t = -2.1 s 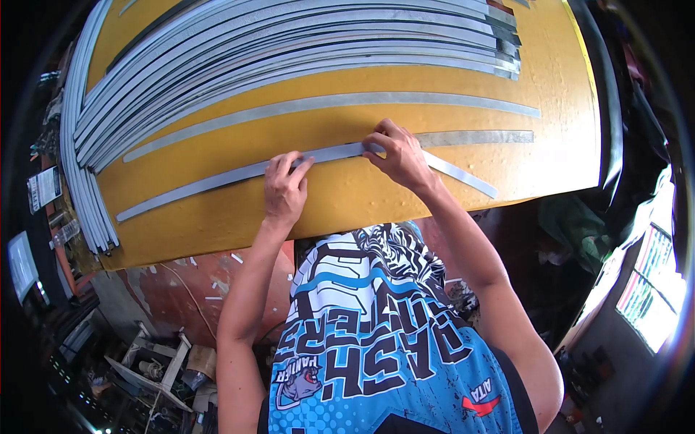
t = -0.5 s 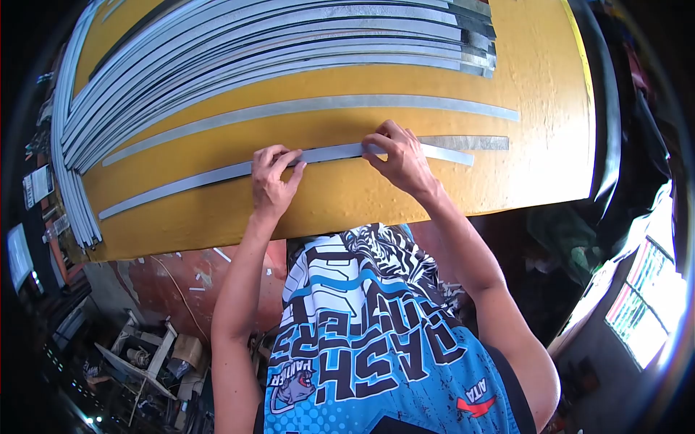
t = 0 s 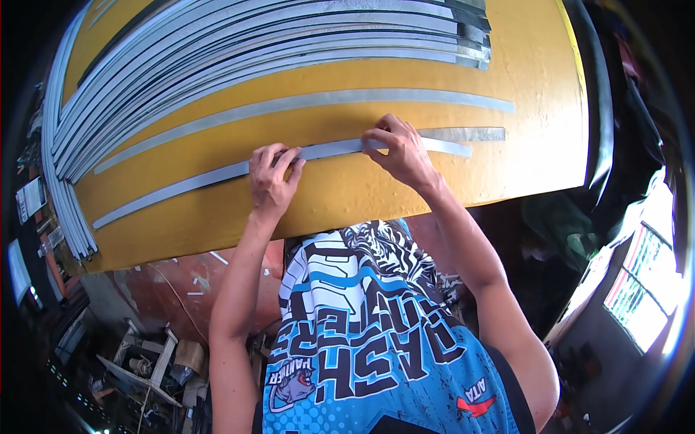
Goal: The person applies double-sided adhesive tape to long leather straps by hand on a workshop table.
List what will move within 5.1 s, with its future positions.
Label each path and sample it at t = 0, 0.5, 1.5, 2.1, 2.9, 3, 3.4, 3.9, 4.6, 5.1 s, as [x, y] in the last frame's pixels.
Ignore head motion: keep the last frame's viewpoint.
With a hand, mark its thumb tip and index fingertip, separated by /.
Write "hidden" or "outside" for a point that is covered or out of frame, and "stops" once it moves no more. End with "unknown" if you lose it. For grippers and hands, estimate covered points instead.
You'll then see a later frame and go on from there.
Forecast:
light grey strip: [271, 162] [264, 163] [285, 158] [292, 156] [288, 157] [289, 157] [291, 158] [290, 158] [293, 158] [299, 156]
left hand: [300, 161]/[296, 150] [321, 163]/[324, 149] [344, 154]/[345, 142] [354, 155]/[352, 139] [353, 154]/[349, 138] [353, 153]/[349, 139] [351, 153]/[348, 140] [351, 154]/[352, 142] [360, 152]/[367, 140] [389, 150]/[392, 139]
right hand: [367, 150]/[367, 140] [367, 151]/[366, 140] [401, 151]/[402, 139] [413, 155]/[414, 139] [411, 148]/[412, 138] [410, 147]/[411, 137] [411, 149]/[412, 137] [410, 149]/[410, 137] [408, 148]/[409, 137] [415, 148]/[416, 134]

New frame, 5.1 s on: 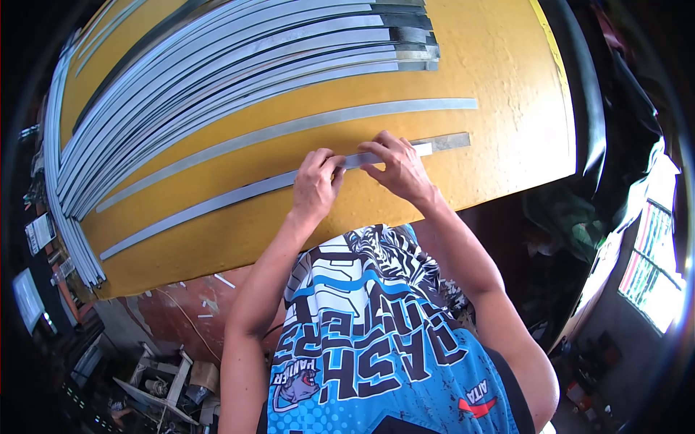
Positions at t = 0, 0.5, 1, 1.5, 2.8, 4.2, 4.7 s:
left hand: [340, 171]/[341, 160] [346, 170]/[348, 159] [350, 168]/[348, 158] [368, 165]/[370, 154] [401, 158]/[401, 148] [372, 195]/[351, 159] [214, 230]/[187, 209]
right hand: [366, 165]/[365, 152] [401, 159]/[403, 148] [401, 158]/[403, 147] [400, 158]/[402, 147] [433, 153]/[432, 140] [394, 179]/[406, 146] [393, 154]/[424, 136]

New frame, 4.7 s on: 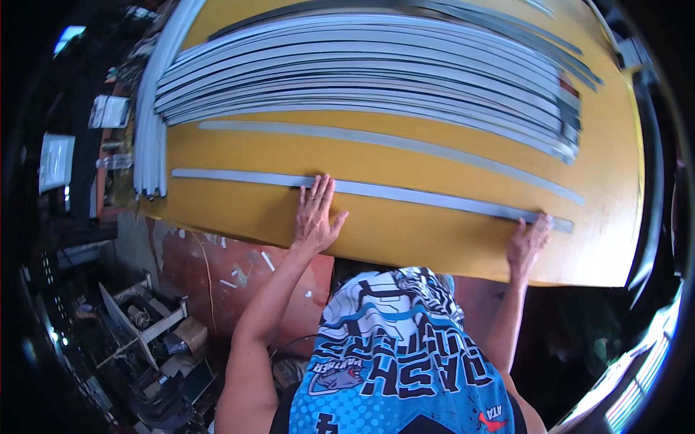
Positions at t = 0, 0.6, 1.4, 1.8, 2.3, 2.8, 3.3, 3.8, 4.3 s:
light grey strip: [367, 190] [367, 190] [355, 187] [351, 188] [341, 138] [334, 79] [329, 76] stops
dark leather strap: [380, 192] [380, 192] [367, 189] [365, 189] [355, 140] [347, 79] [342, 77] stops
left hand: [344, 212]/[328, 178] [214, 185]/[200, 166] [183, 171]/[170, 168] [179, 166]/[174, 168] [159, 146]/[164, 146] [171, 87]/[162, 99] [184, 90]/[168, 96] [203, 131]/[191, 131] [225, 30]/[216, 33]
right hand: [520, 219]/[545, 214] [529, 216]/[555, 216] [547, 216]/[560, 234] [538, 202]/[543, 212] [570, 167]/[567, 172] [546, 95]/[550, 106] [511, 101]/[528, 107] [438, 41]/[441, 40] [288, 162]/[288, 160]

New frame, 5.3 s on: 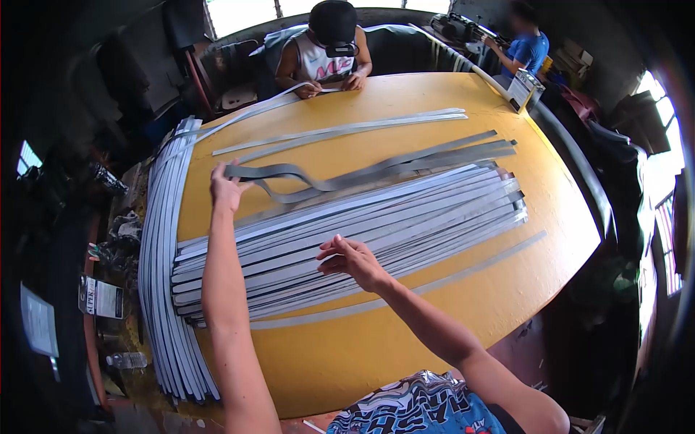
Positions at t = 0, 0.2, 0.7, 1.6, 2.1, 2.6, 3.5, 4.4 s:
dark leather strap: [364, 174] [365, 172] [380, 169] [382, 167] [363, 188] [433, 238] [471, 344] [410, 353]
dark leather strap: [369, 180] [370, 178] [365, 178] [380, 161] stops
left hand: [226, 159]/[231, 160] [245, 154]/[249, 159] [257, 172]/[247, 174] [368, 162]/[360, 153] [276, 272]/[263, 264] [220, 370]/[214, 364] [242, 393]/[224, 374] outside/[287, 419]
right hand: [334, 235]/[319, 248] [309, 218]/[311, 214] [332, 131]/[330, 137] [397, 210]/[394, 187] [492, 140]/[481, 130] [543, 166]/[540, 162] [562, 262]/[558, 252] [566, 256]/[560, 243]

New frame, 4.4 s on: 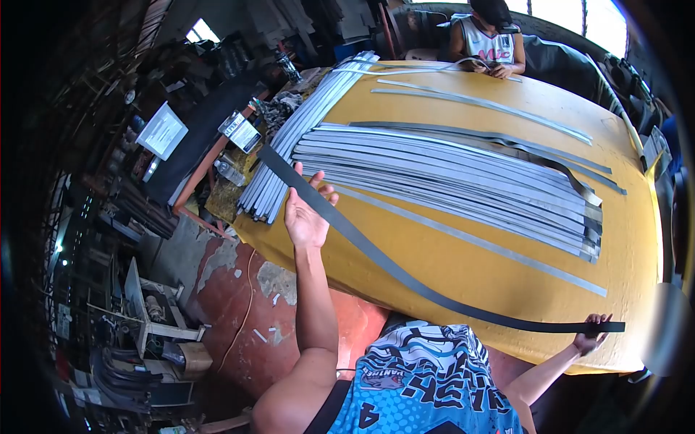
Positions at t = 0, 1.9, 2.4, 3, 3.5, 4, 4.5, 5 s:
dark leather strap: [418, 288] hidden [601, 323] [619, 285] [490, 288] [442, 271] [423, 281] [434, 281]

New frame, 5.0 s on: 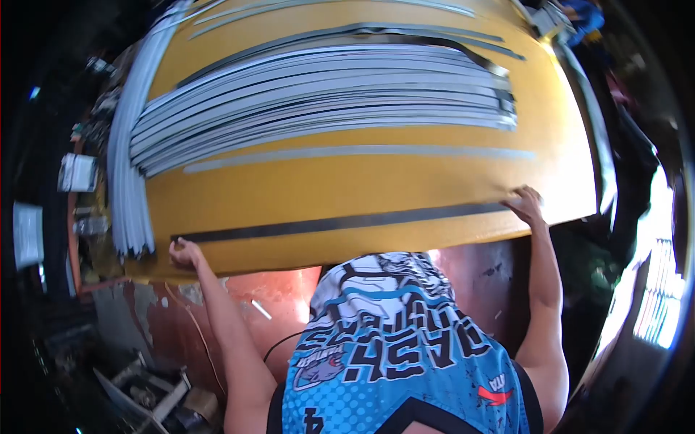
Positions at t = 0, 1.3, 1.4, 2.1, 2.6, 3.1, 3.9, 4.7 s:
light grey strip: [358, 150] [383, 174] [386, 194] [377, 238] [378, 241] [381, 239] [381, 231] [357, 234]
dark leather strap: [353, 221] [404, 217] [404, 217] [404, 217] [382, 216] [380, 208] stops
left hand: [179, 236]/[174, 241] [308, 131]/[306, 135] [246, 146]/[242, 142] [174, 251]/[179, 244] [255, 228]/[233, 221] [226, 253]/[204, 254] [231, 248]/[227, 244] [228, 241]/[224, 222]
right hand: [500, 202]/[512, 195] [496, 211]/[496, 203] [512, 220]/[512, 213] [516, 219]/[520, 211] [500, 203]/[515, 195] [456, 205]/[459, 198] [392, 219]/[392, 212] [264, 250]/[255, 243]

